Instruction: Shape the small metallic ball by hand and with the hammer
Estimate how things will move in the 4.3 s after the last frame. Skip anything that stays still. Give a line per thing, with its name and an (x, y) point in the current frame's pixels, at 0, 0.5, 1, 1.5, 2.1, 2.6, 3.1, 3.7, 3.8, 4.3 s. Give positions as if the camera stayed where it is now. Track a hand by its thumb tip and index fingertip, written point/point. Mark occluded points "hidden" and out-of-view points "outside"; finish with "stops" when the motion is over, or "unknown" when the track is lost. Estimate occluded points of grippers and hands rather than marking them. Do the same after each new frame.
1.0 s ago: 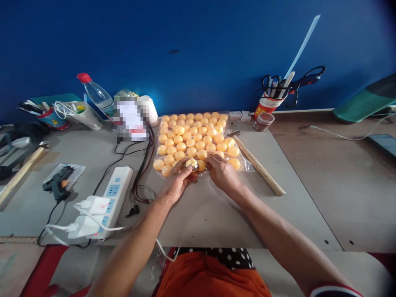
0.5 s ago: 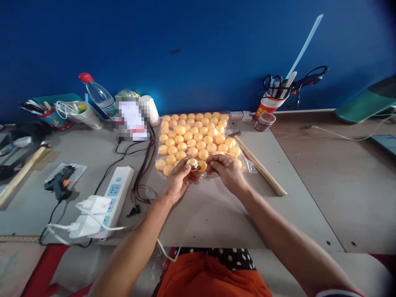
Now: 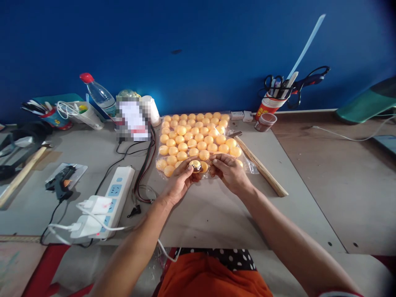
left hand: (195, 166)/(197, 159) (199, 169)/(200, 161) (203, 172)/(199, 164) (204, 173)/(199, 164) (205, 173)/(198, 164) (205, 173)/(198, 165) (205, 173)/(199, 165) (204, 173)/(200, 165) (202, 172)/(200, 164) (194, 166)/(192, 156)
right hand: (212, 161)/(212, 161) (208, 167)/(209, 167) (207, 171)/(207, 169) (205, 174)/(207, 177) (204, 174)/(206, 176) (203, 172)/(206, 173) (203, 172)/(206, 174) (204, 170)/(209, 170) (207, 167)/(209, 165) (212, 165)/(209, 165)

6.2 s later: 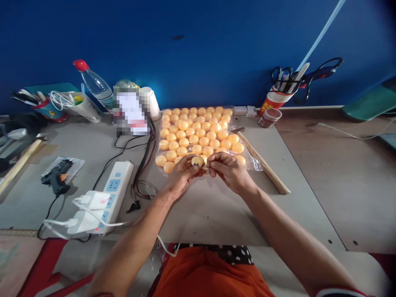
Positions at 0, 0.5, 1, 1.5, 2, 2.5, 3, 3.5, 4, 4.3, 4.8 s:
small round gold metallic piece: (197, 162) (199, 163) (199, 163) (199, 164) (198, 163) (199, 163) (200, 164) (200, 164) (196, 161) (193, 161) (183, 155)
left hand: (202, 167)/(197, 157) (204, 168)/(199, 159) (204, 169)/(200, 159) (205, 169)/(200, 159) (205, 169)/(200, 159) (205, 170)/(198, 159) (205, 170)/(199, 161) (206, 170)/(201, 159) (200, 164)/(199, 159) (198, 162)/(196, 158) (187, 156)/(185, 151)
right hand: (209, 163)/(210, 161) (206, 168)/(206, 167) (205, 169)/(205, 169) (205, 168)/(206, 170) (206, 168)/(205, 170) (205, 169)/(205, 171) (205, 169)/(206, 170) (204, 166)/(211, 169) (216, 160)/(214, 159) (218, 163)/(213, 164) (207, 171)/(205, 178)

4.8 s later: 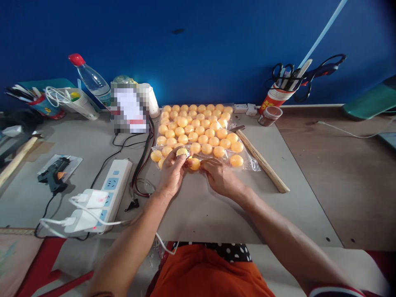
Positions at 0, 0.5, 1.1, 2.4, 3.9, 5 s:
small round gold metallic piece: (182, 153) (180, 152) (180, 151) (181, 152) (193, 157) (197, 161)
left hand: (186, 154)/(184, 149) (183, 153)/(181, 147) (182, 153)/(181, 147) (184, 153)/(183, 148) (195, 163)/(196, 154) (194, 163)/(199, 152)
right hand: (206, 169)/(204, 176) (207, 169)/(199, 167) (197, 179)/(191, 170) (214, 162)/(208, 163) (216, 161)/(215, 161) (209, 159)/(207, 160)

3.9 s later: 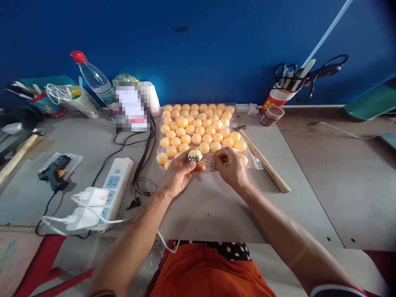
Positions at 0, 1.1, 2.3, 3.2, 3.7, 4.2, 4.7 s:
left hand: (197, 162)/(198, 153) (196, 162)/(201, 151) (199, 166)/(203, 149) (201, 164)/(200, 153) (199, 163)/(202, 155) (201, 164)/(200, 151) (204, 166)/(202, 152)
right hand: (218, 160)/(217, 160) (211, 158)/(209, 159) (215, 154)/(213, 157) (208, 162)/(211, 164) (206, 166)/(208, 166) stops

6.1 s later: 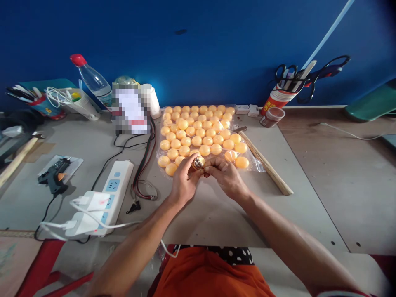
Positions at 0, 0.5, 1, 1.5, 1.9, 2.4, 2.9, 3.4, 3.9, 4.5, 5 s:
small round gold metallic piece: (199, 163) (198, 163) (201, 162) (195, 158) (196, 158) (192, 157) (193, 156) (198, 158) (196, 157) (197, 157) (198, 160)
left hand: (203, 170)/(198, 154) (203, 170)/(198, 155) (207, 170)/(201, 155) (198, 162)/(196, 152) (199, 163)/(197, 153) (195, 160)/(191, 150) (195, 161)/(193, 151) (197, 163)/(200, 152) (193, 160)/(196, 152) (194, 161)/(197, 152) (196, 163)/(195, 150)
right hand: (203, 168)/(206, 171) (203, 167)/(206, 170) (206, 163)/(211, 167) (215, 165)/(212, 168) (219, 162)/(213, 163) (218, 163)/(212, 163) (216, 160)/(213, 161) (217, 158)/(217, 158) (216, 159)/(215, 156) (214, 162)/(212, 162) (213, 163)/(213, 163)

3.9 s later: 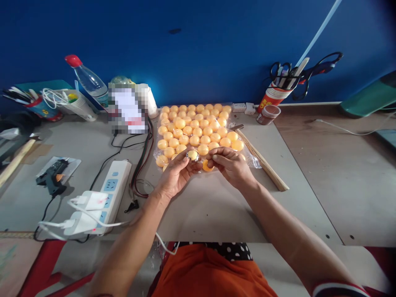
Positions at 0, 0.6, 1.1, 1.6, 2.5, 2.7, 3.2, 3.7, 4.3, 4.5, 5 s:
small round gold metallic piece: (192, 155) (194, 155) (194, 158) (195, 158) (198, 162) (199, 163) (201, 167) (199, 161) stops
left hand: (190, 158)/(193, 150) (190, 159)/(193, 151) (192, 161)/(192, 149) (192, 160)/(192, 153) (194, 162)/(195, 154) (199, 165)/(196, 155) (207, 170)/(200, 158) (198, 164)/(198, 154) (194, 162)/(195, 152) (196, 162)/(196, 153) (199, 165)/(198, 154)
right hand: (212, 157)/(211, 154) (210, 160)/(209, 160) (209, 161)/(209, 160) (213, 156)/(213, 155) (213, 157)/(213, 157) (215, 154)/(214, 154) (203, 166)/(203, 162) (218, 153)/(215, 152) (207, 164)/(208, 165) (205, 165)/(206, 164) (203, 167)/(203, 168)

